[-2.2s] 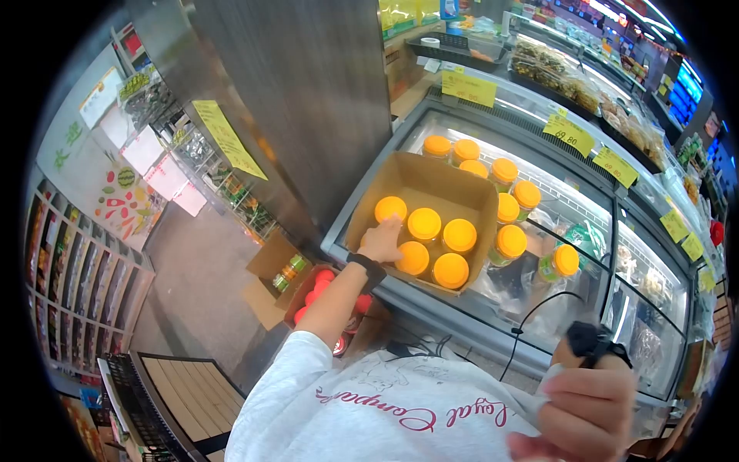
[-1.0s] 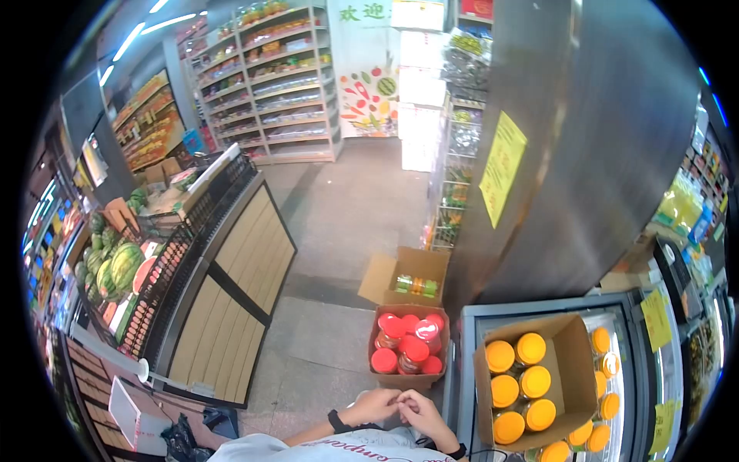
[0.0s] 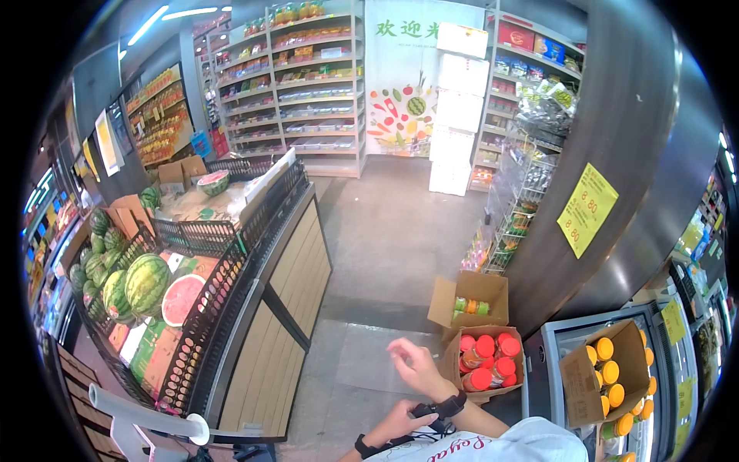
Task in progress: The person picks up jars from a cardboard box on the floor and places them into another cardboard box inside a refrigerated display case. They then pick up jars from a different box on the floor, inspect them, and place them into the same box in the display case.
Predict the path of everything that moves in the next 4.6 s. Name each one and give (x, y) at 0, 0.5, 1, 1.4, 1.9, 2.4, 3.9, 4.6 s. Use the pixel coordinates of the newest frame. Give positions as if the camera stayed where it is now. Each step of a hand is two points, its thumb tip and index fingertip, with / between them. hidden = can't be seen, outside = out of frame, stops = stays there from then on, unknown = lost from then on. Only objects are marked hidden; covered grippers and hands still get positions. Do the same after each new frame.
left hand: (437, 417)/(431, 417) (321, 291)/(324, 295) (384, 216)/(385, 221) (404, 185)/(405, 189) (430, 214)/(429, 219) (464, 232)/(465, 236) (461, 315)/(461, 314) (472, 312)/(472, 309)
right hand: (394, 355)/(392, 349) (338, 342)/(338, 341) (368, 254)/(374, 260) (385, 203)/(388, 211) (429, 221)/(431, 228) (483, 230)/(485, 237) (464, 310)/(458, 315) (464, 303)/(460, 309)

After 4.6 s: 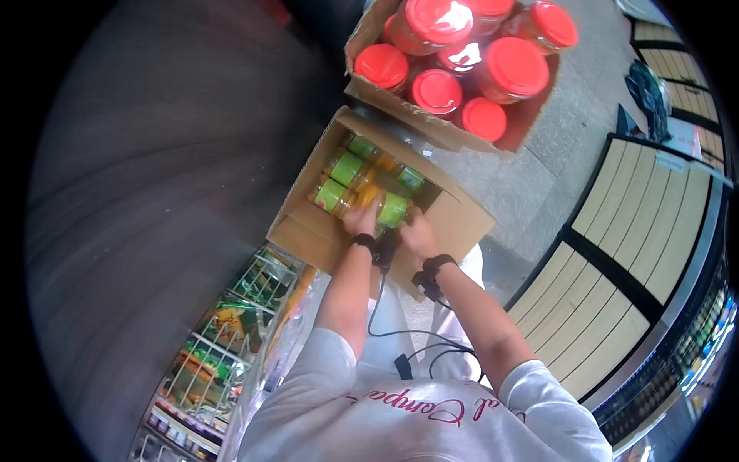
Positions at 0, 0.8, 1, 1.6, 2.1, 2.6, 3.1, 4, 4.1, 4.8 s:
yellow-lidded jar with green label: (386, 208) (589, 398) (669, 354) hidden hidden hidden hidden hidden hidden hidden
left hand: (377, 195)/(365, 203) (590, 423)/(602, 386) (662, 379)/(686, 331) unknown
right hand: (401, 222)/(409, 211) (559, 418)/(602, 369) (646, 381)/(673, 331) unknown

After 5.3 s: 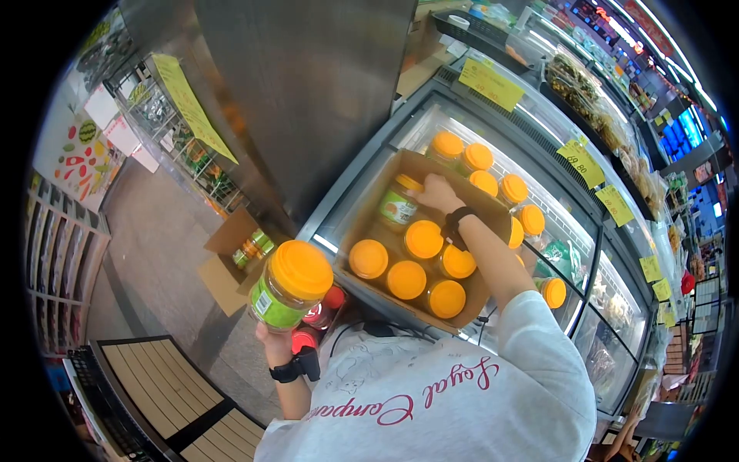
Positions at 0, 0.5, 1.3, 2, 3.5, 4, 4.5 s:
yellow-lidded jar with green label: (290, 285) (301, 284) (305, 278) (307, 274) (300, 285) (300, 288) (291, 294)
yellow-lidded jar with green label: (423, 240) (423, 240) (428, 226) stops
yellow-lidded jar with green label: (456, 262) (456, 262) (456, 262) (461, 262) (459, 241) stops
left hand: (255, 322)/(266, 288) (264, 317)/(271, 284) (268, 310)/(276, 280) (271, 306)/(277, 275) (269, 321)/(274, 291) (273, 321)/(279, 290) (262, 331)/(275, 303)
right hand: (409, 192)/(425, 185) (406, 204)/(422, 201) (437, 212)/(447, 209) (451, 268)/(462, 251) (378, 251)/(375, 228) (379, 235)/(375, 225) (382, 275)/(389, 258)

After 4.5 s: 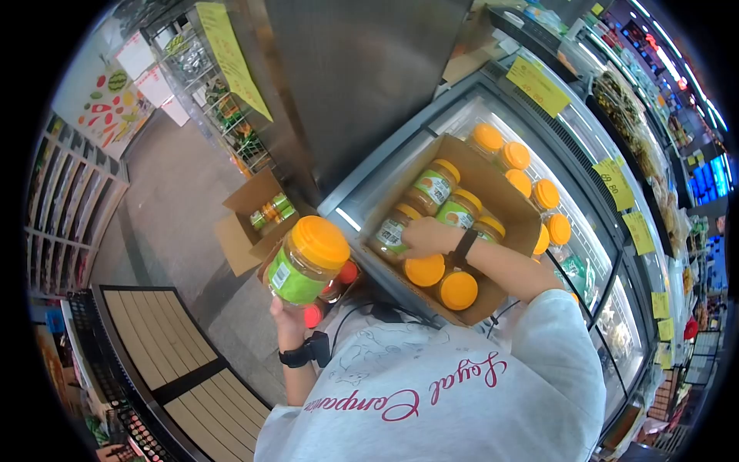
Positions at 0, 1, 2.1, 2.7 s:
left hand: (270, 295)/(288, 269) (280, 283)/(292, 253) (275, 287)/(290, 260) (276, 280)/(288, 254)
right hand: (403, 257)/(413, 241) (438, 250)/(434, 222) (466, 283)/(468, 262) (467, 269)/(471, 282)

